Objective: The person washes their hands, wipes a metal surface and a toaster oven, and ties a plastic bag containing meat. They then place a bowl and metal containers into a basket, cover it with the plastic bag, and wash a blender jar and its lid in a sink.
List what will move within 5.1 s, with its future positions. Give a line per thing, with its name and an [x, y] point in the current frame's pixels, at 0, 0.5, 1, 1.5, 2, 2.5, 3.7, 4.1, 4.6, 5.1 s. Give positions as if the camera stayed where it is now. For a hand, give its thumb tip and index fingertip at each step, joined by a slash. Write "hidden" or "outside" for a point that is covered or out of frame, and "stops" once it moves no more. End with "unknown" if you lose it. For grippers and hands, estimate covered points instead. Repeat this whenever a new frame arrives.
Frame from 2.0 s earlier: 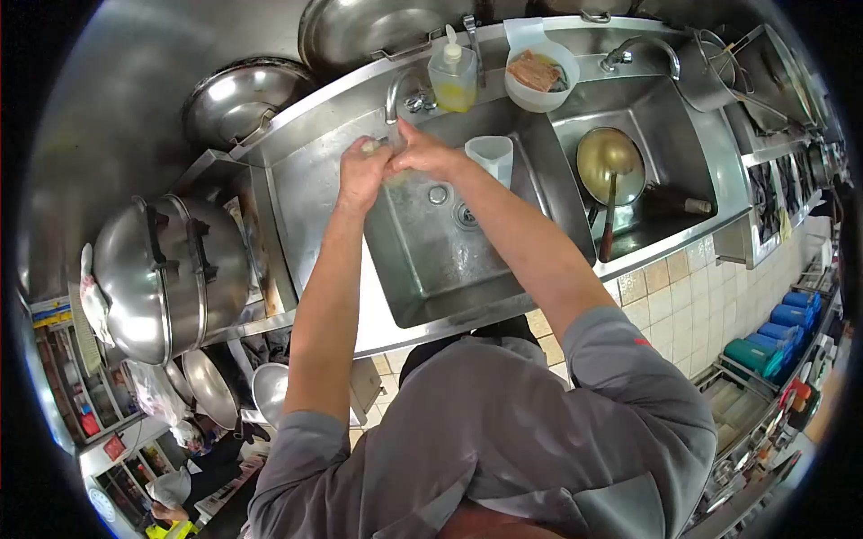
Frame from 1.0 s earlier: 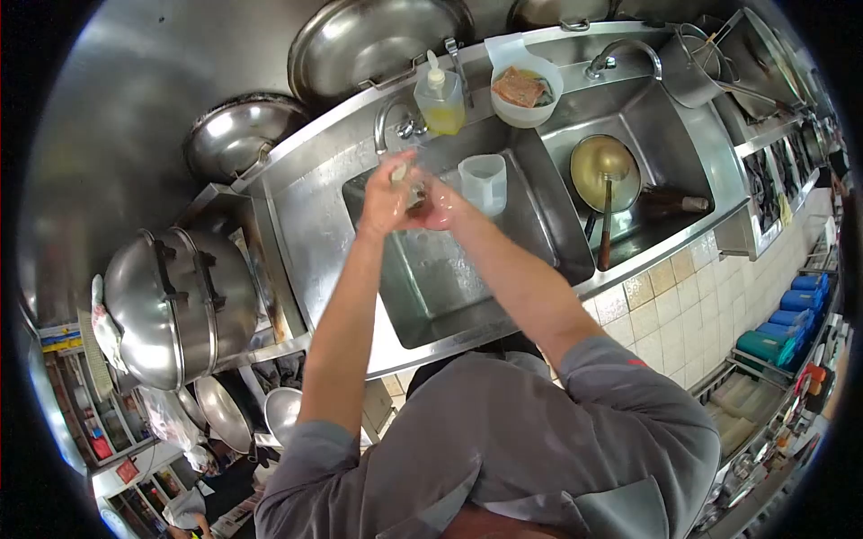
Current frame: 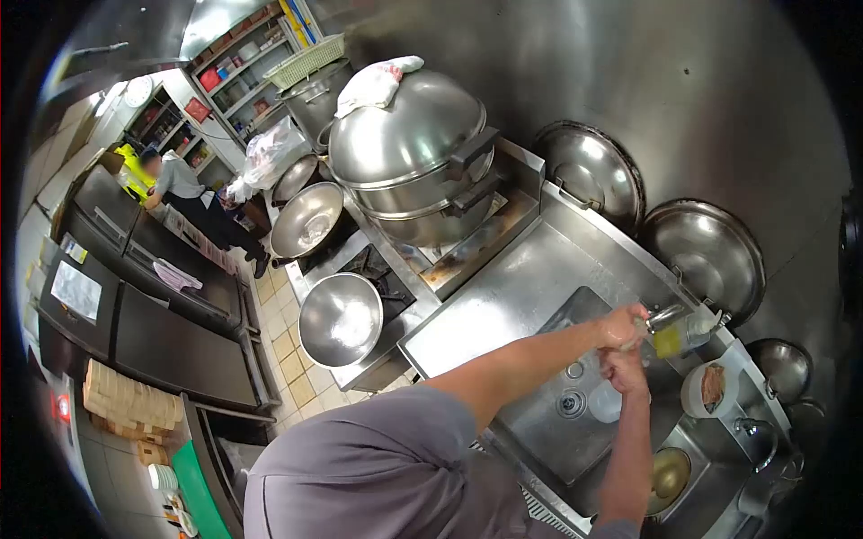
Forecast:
pale yellow cleaning cloth: [634, 331] hidden hidden hidden hidden [428, 446] [197, 450] [281, 452] [345, 444] [232, 276]
left hand: [642, 329]/[641, 329] [548, 394]/[537, 394] [535, 381]/[525, 386] [620, 384]/[606, 387] [580, 363]/[570, 359] [272, 425]/[277, 424] [196, 410]/[199, 428] [428, 472]/[415, 463] [280, 396]/[295, 394] [229, 279]/[240, 277]
right hand: [604, 348]/[602, 345] [641, 324]/[642, 314] [623, 332]/[628, 326] [574, 405]/[577, 403] [552, 392]/[559, 377] [419, 462]/[430, 450] [211, 444]/[188, 426] [378, 453]/[393, 454] [337, 450]/[354, 443] [221, 285]/[233, 274]

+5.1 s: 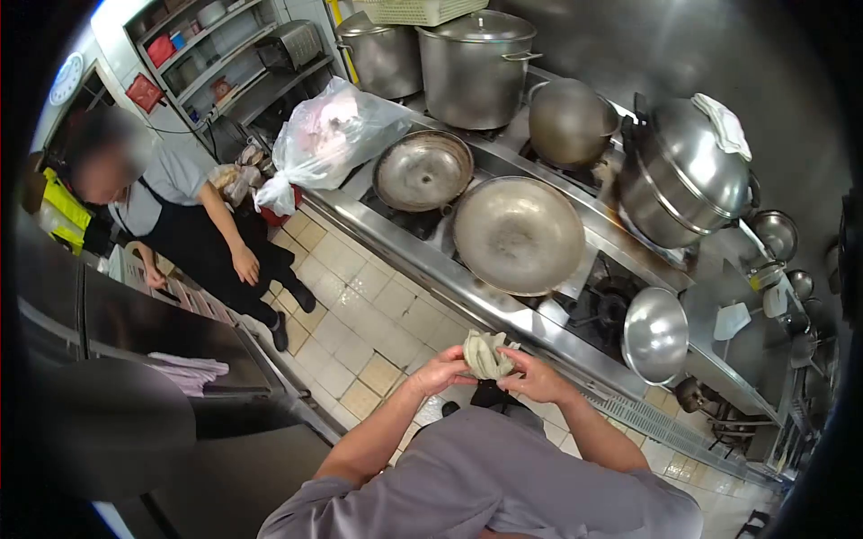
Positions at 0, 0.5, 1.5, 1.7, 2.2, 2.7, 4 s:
pale yellow cleaning cloth: [487, 356] [313, 255] [211, 151] [212, 152] [216, 142] [241, 99] [251, 100]
left hand: [472, 364]/[482, 350] [307, 275]/[316, 265] [216, 156]/[222, 153] [208, 150]/[217, 148] [210, 141]/[214, 140] [225, 113]/[223, 114] [237, 121]/[236, 117]
right hand: [500, 383]/[495, 353] [310, 239]/[312, 236] [215, 146]/[217, 148] [216, 141]/[212, 146] [226, 132]/[228, 135] [245, 90]/[249, 86] [245, 101]/[246, 101]

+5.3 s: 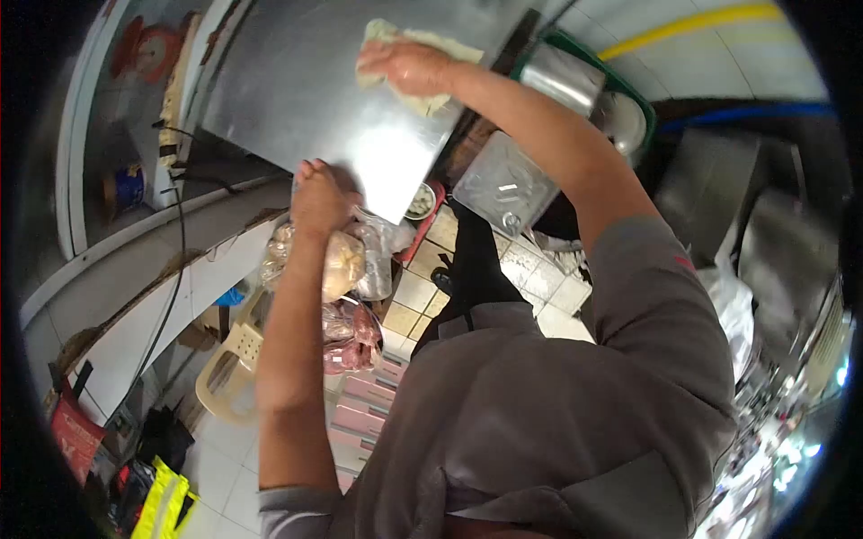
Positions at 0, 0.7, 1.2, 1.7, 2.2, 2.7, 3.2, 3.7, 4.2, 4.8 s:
pale yellow cleaning cloth: [415, 65] [533, 280] [433, 24] outside outside [295, 30] [406, 125] [488, 30] outside outside
left hand: [356, 198]/[316, 166] [352, 200]/[314, 160] [347, 197]/[310, 163] [389, 228]/[375, 224] [387, 206]/[374, 206] [387, 209]/[372, 213] [353, 305]/[354, 295] [353, 270]/[334, 253] [384, 236]/[351, 197] [378, 228]/[353, 199]
right hand: [395, 69]/[364, 70] [543, 272]/[535, 255] [412, 47]/[401, 20] [401, 9]/outside outside [294, 48]/[271, 43] [381, 152]/[367, 132] [492, 49]/[465, 42] [504, 5]/outside outside

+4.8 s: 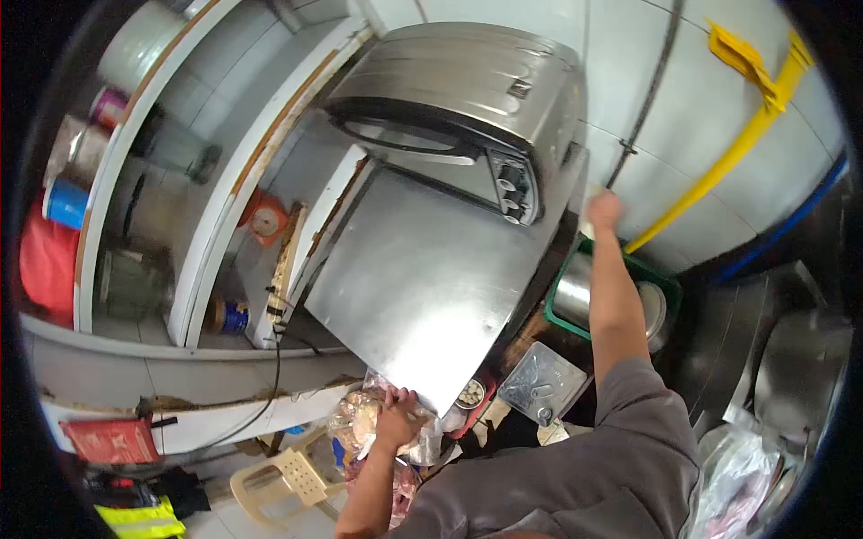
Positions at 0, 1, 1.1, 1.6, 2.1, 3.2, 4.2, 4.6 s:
pale yellow cleaning cloth: [591, 212] [329, 75] [329, 88] [484, 16] [362, 60] [421, 28] hidden hidden
left hand: [426, 419]/[412, 395] [352, 320]/[326, 329] [351, 318]/[326, 327] [350, 321]/[325, 330] [354, 319]/[329, 329] [350, 315]/[325, 324] [167, 151]/[159, 157] [145, 151]/[145, 162]
right hand: [589, 200]/[590, 197] [330, 91]/[336, 85] [351, 92]/[356, 86] [504, 16]/[496, 1] [384, 62]/[380, 61] [440, 26]/[426, 26] [571, 417]/[575, 401] [556, 394]/[563, 385]

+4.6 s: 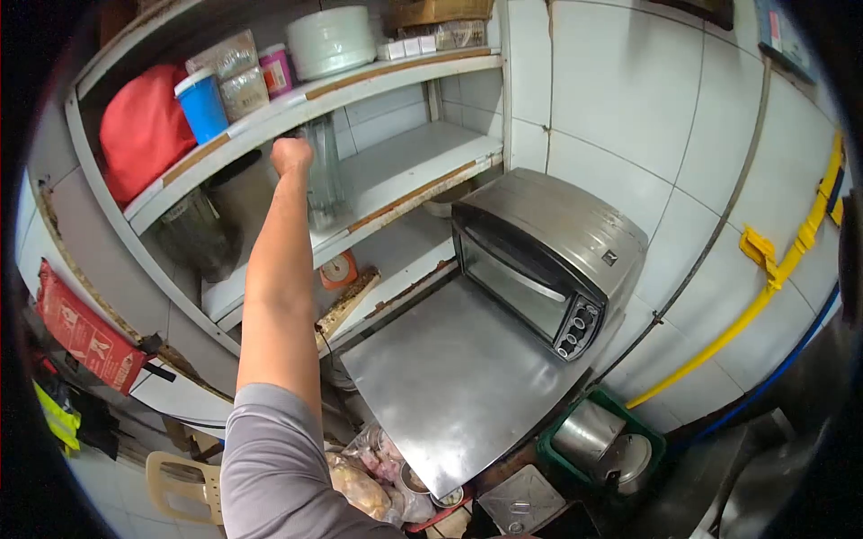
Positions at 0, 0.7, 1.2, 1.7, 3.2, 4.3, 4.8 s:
clear blender jar with black lid: [320, 168] [344, 301] outside hidden hidden hidden hidden
left hand: [302, 137]/[292, 145] [305, 277]/[300, 268] unknown
right hand: [545, 505]/[551, 500] outside unknown

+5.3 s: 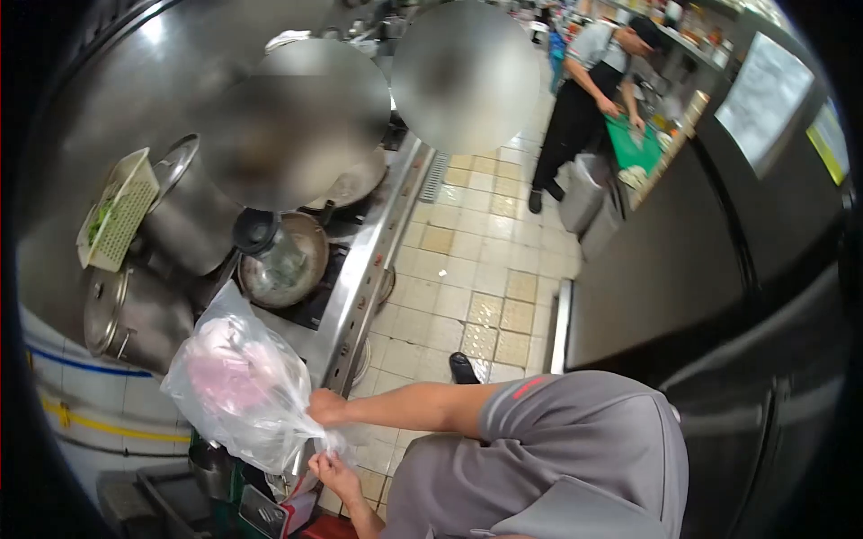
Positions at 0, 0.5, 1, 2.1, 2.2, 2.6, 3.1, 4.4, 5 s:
large clear plastic bag with pink meat: [243, 381] [250, 386] [253, 395] [251, 399] [250, 396] [253, 390] stops
left hand: [334, 453]/[331, 454] [330, 435]/[334, 429] [306, 443]/[305, 445] [341, 426]/[343, 419] [349, 429]/[350, 421] [358, 435]/[355, 431] [355, 433]/[352, 434] [339, 441]/[336, 439] [331, 447]/[325, 446]
right hand: [305, 410]/[319, 410] [330, 428]/[319, 399] [364, 422]/[363, 421] [363, 422]/[358, 415] [363, 427]/[359, 422] [365, 430]/[367, 421] [372, 423]/[370, 419] [359, 424]/[360, 424] [356, 440]/[350, 432]

